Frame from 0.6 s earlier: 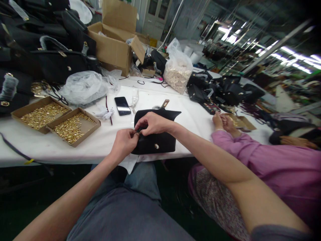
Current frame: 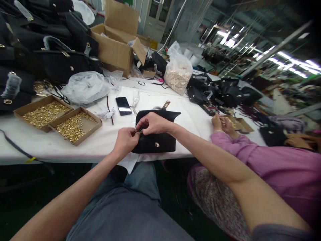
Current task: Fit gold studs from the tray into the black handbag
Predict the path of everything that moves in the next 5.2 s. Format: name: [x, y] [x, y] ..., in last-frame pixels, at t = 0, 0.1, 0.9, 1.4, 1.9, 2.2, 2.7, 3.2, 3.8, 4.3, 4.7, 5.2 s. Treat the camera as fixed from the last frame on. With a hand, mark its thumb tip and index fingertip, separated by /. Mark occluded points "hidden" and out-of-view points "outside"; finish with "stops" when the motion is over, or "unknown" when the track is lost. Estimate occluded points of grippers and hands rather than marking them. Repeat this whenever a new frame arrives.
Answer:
black handbag with gold clasp: [156, 136] [156, 135] [157, 136] [157, 136] [156, 137] [156, 138] [157, 139] [155, 139] [158, 140] [156, 141] stops
right hand: [146, 132]/[137, 130] [145, 132]/[137, 129] [146, 130]/[138, 129] [145, 130]/[138, 129] [146, 132]/[138, 126] [146, 133]/[138, 126] [146, 134]/[138, 128] [146, 134]/[142, 126] [145, 132]/[143, 130] [143, 134]/[144, 132] [143, 133]/[144, 134] [145, 133]/[145, 135]

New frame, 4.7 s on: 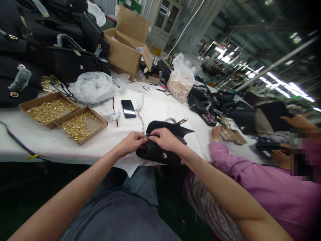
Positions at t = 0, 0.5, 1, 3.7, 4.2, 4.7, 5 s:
small gold stud: hidden hidden hidden hidden hidden [88, 100] [150, 122]
right hand: [149, 138]/[149, 139] [151, 138]/[150, 140] [154, 139]/[150, 133] [53, 118]/[53, 117] [44, 104]/[43, 106] [86, 102]/[93, 98] [150, 120]/[152, 118]

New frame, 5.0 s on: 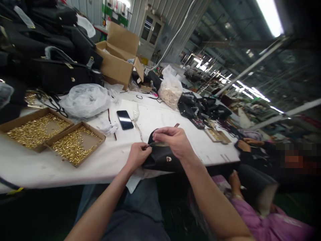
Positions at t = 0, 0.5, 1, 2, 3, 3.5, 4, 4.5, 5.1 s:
black handbag with gold clasp: [163, 155] [164, 149] [162, 150] [164, 152] [164, 155] [166, 162] [169, 167] [171, 161] [175, 161]
small gold stud: [153, 137] [153, 146] [152, 147] hidden hidden hidden hidden hidden hidden
left hand: [151, 148]/[150, 153] [151, 148]/[152, 152] [150, 148]/[151, 152] [151, 153]/[150, 159] [151, 155]/[150, 161] [152, 156]/[153, 162] [153, 158]/[156, 158] [159, 169]/[156, 158] [162, 176]/[156, 158]
right hand: [154, 136]/[155, 133] [157, 146]/[154, 148] [154, 146]/[154, 147] [156, 151]/[155, 153] [155, 153]/[155, 150] [156, 154]/[155, 152] [157, 158]/[155, 157] [160, 159]/[156, 157] [160, 160]/[158, 158]

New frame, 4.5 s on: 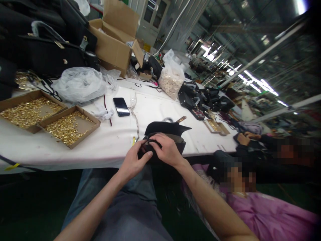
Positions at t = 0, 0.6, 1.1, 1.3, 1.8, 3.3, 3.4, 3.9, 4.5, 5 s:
black handbag with gold clasp: [164, 145] [168, 145] [171, 146] [169, 144] [168, 143] [168, 138] [166, 137] [155, 139] [160, 148] [150, 145]
left hand: [152, 152]/[149, 142] [154, 158]/[150, 142] [154, 156]/[150, 140] [153, 155]/[150, 139] [150, 152]/[151, 136] [154, 156]/[158, 141] [151, 155]/[156, 144] [133, 135]/[137, 133] [141, 132]/[140, 124] [129, 126]/[130, 124]
right hand: [153, 142]/[149, 141] [153, 144]/[151, 142] [154, 140]/[153, 138] [156, 140]/[154, 137] [174, 152]/[170, 145] [164, 145]/[156, 143] [162, 141]/[156, 141] [157, 137]/[155, 135] [153, 131]/[153, 131] [143, 129]/[139, 130]

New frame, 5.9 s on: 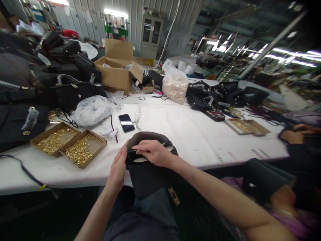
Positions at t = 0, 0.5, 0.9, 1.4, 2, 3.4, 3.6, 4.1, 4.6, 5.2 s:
black handbag with gold clasp: [151, 166] [148, 167] [147, 166] [147, 168] [150, 168] [149, 167] [150, 165] [149, 165] [156, 162] [157, 164]
left hand: [126, 146]/[130, 140] [120, 155]/[123, 142] [132, 159]/[124, 144] [133, 163]/[127, 145] [135, 159]/[130, 140] [131, 159]/[129, 146] [132, 160]/[130, 147] [132, 159]/[127, 145] [140, 152]/[134, 140] [138, 153]/[138, 141]
right hand: [138, 153]/[132, 151] [129, 155]/[125, 153] [129, 155]/[123, 154] [128, 157]/[124, 157] [131, 152]/[128, 152] [136, 152]/[131, 150] [134, 152]/[129, 149] [133, 152]/[128, 152] [140, 147]/[135, 148] [140, 146]/[137, 147]

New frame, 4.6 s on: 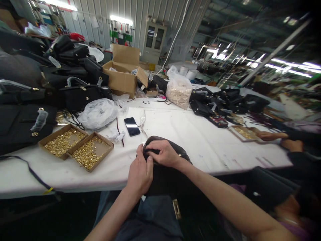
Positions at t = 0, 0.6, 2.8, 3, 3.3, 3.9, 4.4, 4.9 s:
small gold stud: hidden hidden hidden [90, 129] [147, 136] hidden hidden hidden
right hand: [149, 154]/[144, 154] [149, 153]/[146, 153] [94, 145]/[92, 147] [94, 132]/[92, 133] [146, 137]/[146, 135] [154, 151]/[152, 151] [153, 154]/[153, 154] [154, 156]/[152, 155]

